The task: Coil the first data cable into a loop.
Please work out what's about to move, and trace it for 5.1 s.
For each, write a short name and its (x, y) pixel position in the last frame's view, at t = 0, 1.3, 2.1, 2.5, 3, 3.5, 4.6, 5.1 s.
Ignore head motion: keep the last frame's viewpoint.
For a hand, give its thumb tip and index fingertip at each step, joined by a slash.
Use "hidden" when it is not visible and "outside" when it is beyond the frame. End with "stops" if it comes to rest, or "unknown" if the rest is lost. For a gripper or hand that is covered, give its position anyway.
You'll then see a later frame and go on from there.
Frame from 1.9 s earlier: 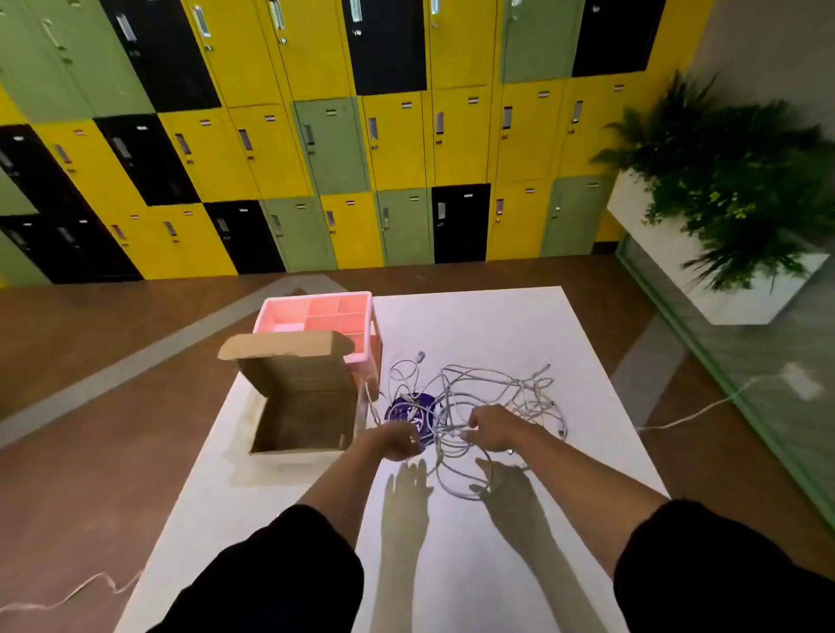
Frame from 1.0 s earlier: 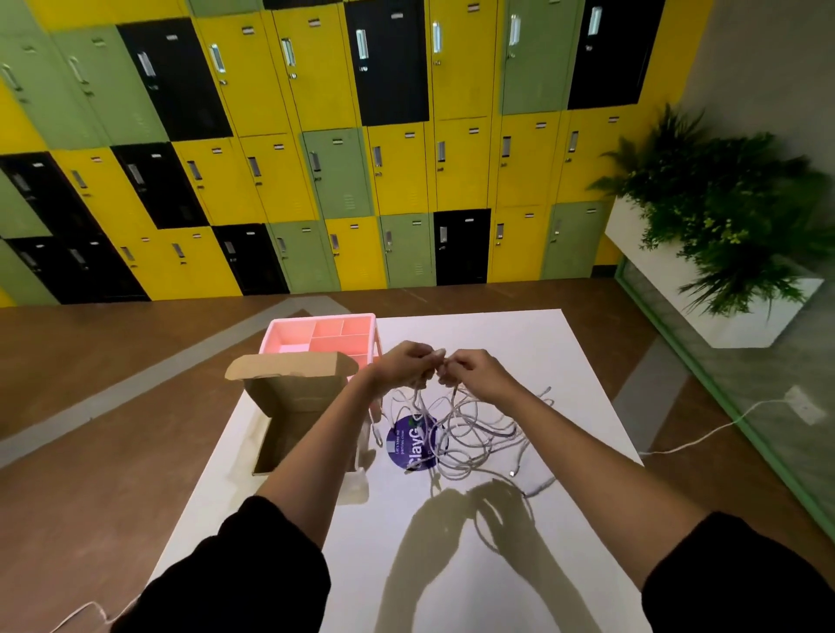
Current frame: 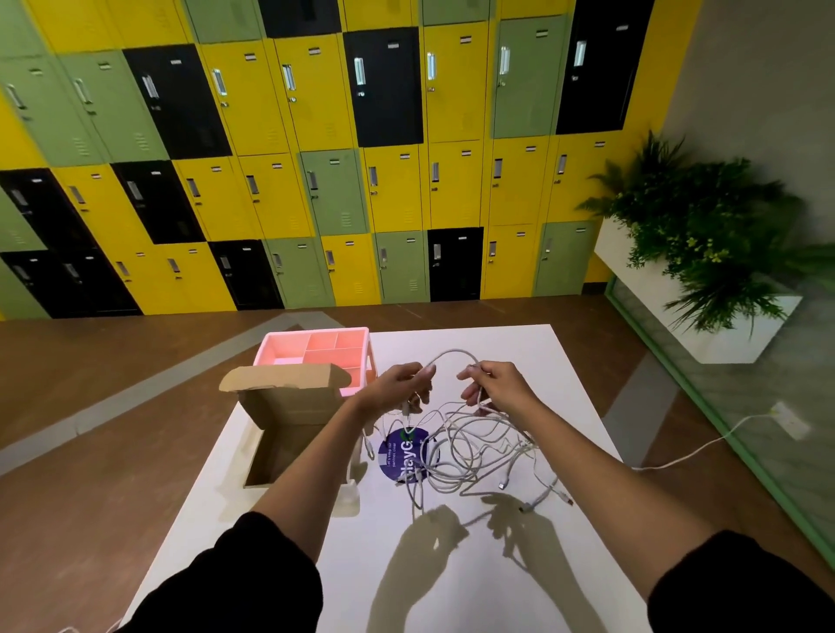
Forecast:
grey data cable: (454, 355) (439, 366) (452, 373) (454, 375) (451, 373) (447, 353) (441, 376) (456, 376)
left hand: (434, 369)/(430, 391) (431, 341)/(463, 355) (431, 346)/(438, 362) (437, 344)/(441, 360) (434, 346)/(452, 358) (428, 324)/(461, 327) (444, 365)/(462, 360) (443, 352)/(449, 370)
right hand: (472, 368)/(461, 381) (433, 327)/(441, 328) (448, 331)/(460, 339) (449, 333)/(460, 341) (474, 318)/(473, 336) (465, 349)/(455, 372) (459, 321)/(455, 322) (464, 313)/(457, 320)

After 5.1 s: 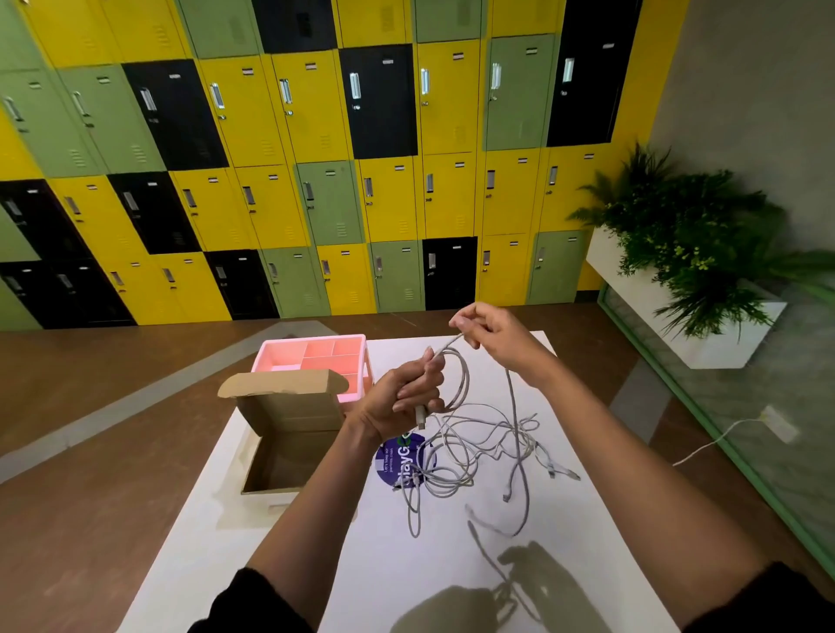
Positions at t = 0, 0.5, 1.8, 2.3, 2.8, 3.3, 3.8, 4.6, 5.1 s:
grey data cable: (451, 378) (443, 378) (450, 375) (438, 364) (421, 374) (433, 396) (452, 392) (452, 375) (444, 372)
left hand: (439, 355)/(444, 372) (433, 360)/(433, 373) (433, 351)/(430, 369) (420, 332)/(452, 334) (410, 335)/(433, 325) (440, 372)/(461, 375) (439, 363)/(447, 383) (427, 351)/(427, 374) (421, 345)/(427, 370)
right hand: (459, 318)/(452, 325) (437, 354)/(432, 349) (451, 353)/(455, 377) (449, 397)/(450, 415) (435, 411)/(441, 435) (441, 353)/(455, 372) (446, 344)/(456, 349) (460, 365)/(468, 374) (461, 350)/(457, 373)

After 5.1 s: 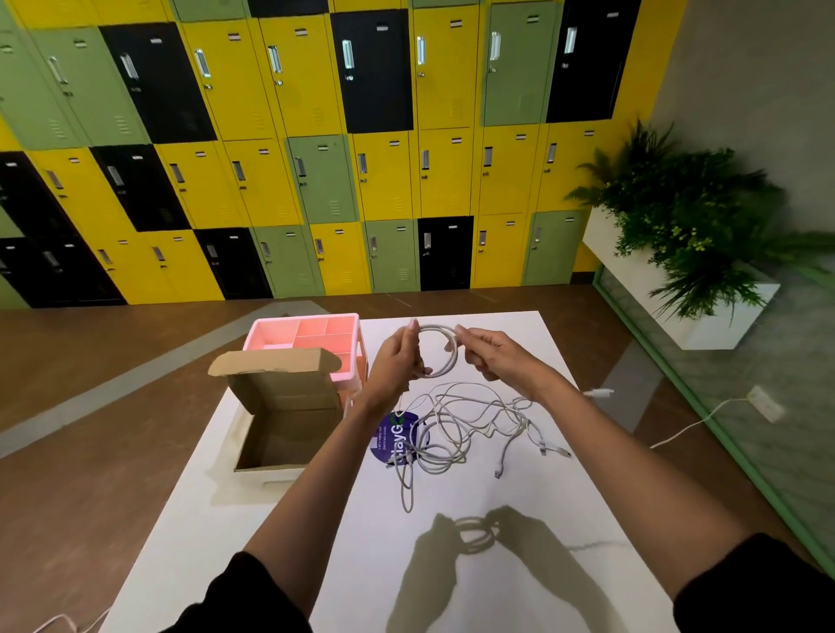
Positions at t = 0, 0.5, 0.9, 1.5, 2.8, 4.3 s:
grey data cable: (437, 351) (412, 338) (440, 350) (453, 369) (440, 358) (432, 366)
left hand: (414, 323)/(420, 348) (384, 311)/(384, 336) (417, 320)/(409, 345) (437, 338)/(424, 362) (419, 328)/(430, 350) (412, 337)/(417, 352)
right hand: (455, 328)/(451, 351) (476, 398)/(470, 407) (492, 365)/(492, 369) (468, 330)/(461, 337) (435, 361)/(458, 343) (458, 312)/(437, 318)

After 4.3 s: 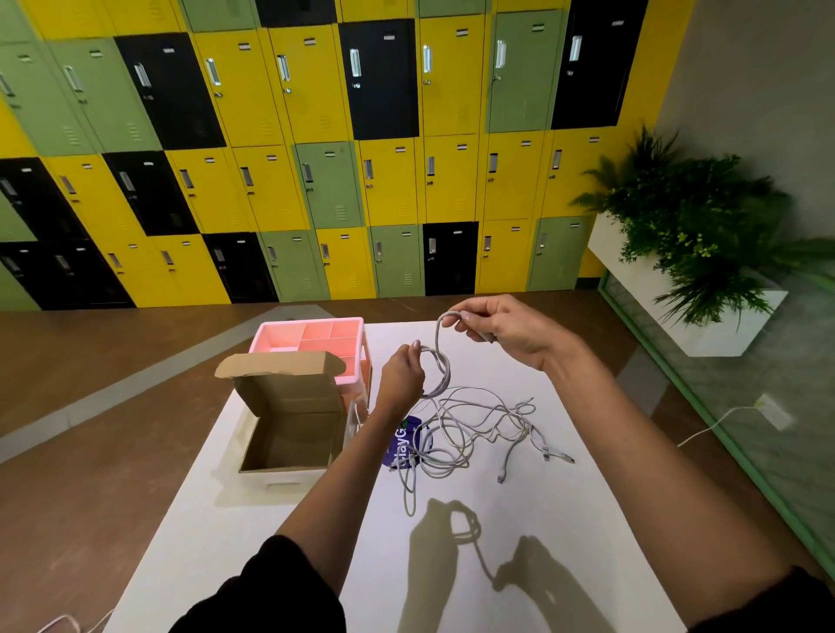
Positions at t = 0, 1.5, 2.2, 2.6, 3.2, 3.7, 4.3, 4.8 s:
grey data cable: (436, 369) (423, 394) (433, 389) (434, 385) (449, 386) (447, 383) (439, 376) (446, 385)
left hand: (416, 341)/(420, 356) (402, 365)/(412, 385) (409, 360)/(418, 376) (411, 354)/(421, 373) (425, 364)/(434, 382) (426, 359)/(435, 381) (429, 354)/(431, 363) (439, 365)/(442, 377)
right hand: (461, 316)/(441, 322) (526, 375)/(518, 375) (440, 372)/(449, 373) (436, 374)/(432, 371) (457, 344)/(449, 358) (454, 342)/(447, 351) (466, 366)/(459, 372) (487, 350)/(474, 350)

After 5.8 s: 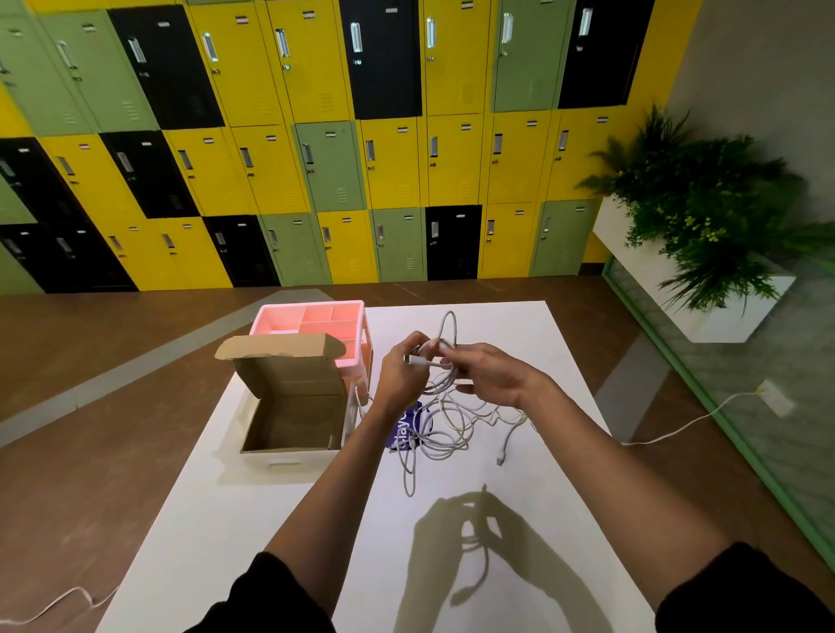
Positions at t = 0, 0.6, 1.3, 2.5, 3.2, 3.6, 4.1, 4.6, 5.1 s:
grey data cable: (440, 365) (429, 358) (420, 366) (439, 366) (443, 358) (449, 359) (440, 354) (430, 353) (419, 355)
left hand: (432, 339)/(436, 347) (420, 334)/(420, 346) (410, 346)/(408, 355) (445, 347)/(433, 342) (444, 336)/(446, 333) (452, 338)/(456, 332) (443, 332)/(439, 327) (432, 329)/(420, 332) (406, 339)/(405, 336)
right hand: (438, 349)/(426, 360) (436, 372)/(446, 372) (439, 359)/(428, 369) (493, 314)/(480, 313) (494, 316)/(481, 320) (480, 318)/(471, 315) (454, 338)/(446, 338) (448, 353)/(456, 343) (440, 358)/(429, 367)

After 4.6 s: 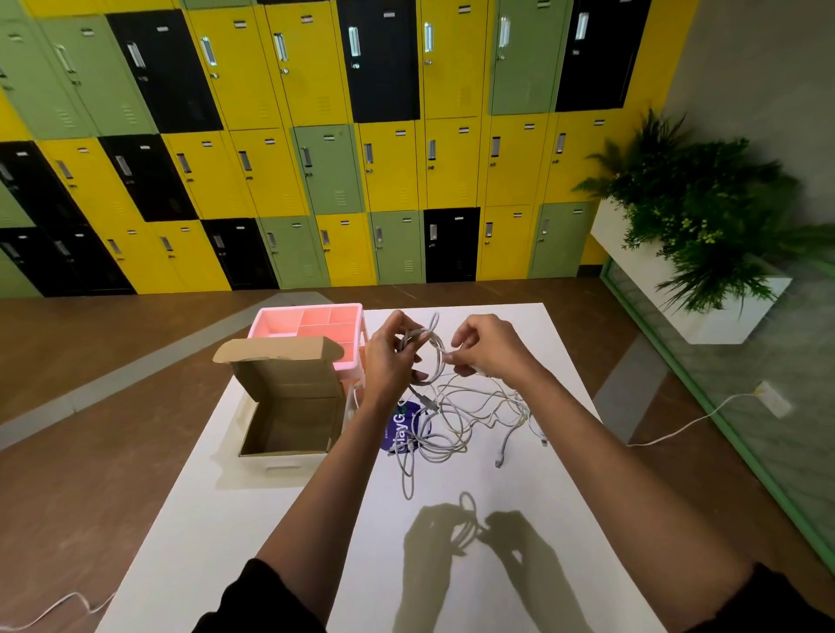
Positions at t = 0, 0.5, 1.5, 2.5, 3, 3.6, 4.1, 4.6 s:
left hand: (429, 332)/(418, 335) (404, 342)/(403, 339) (427, 355)/(426, 336) (439, 324)/(436, 318) (448, 327)/(444, 321) (435, 320)/(442, 312) (416, 328)/(430, 321) (413, 326)/(426, 322)
right hand: (446, 356)/(454, 346) (438, 361)/(427, 370) (476, 326)/(464, 331) (467, 327)/(457, 329) (460, 328)/(457, 320) (437, 356)/(430, 350) (443, 351)/(439, 355) (457, 361)/(452, 371)

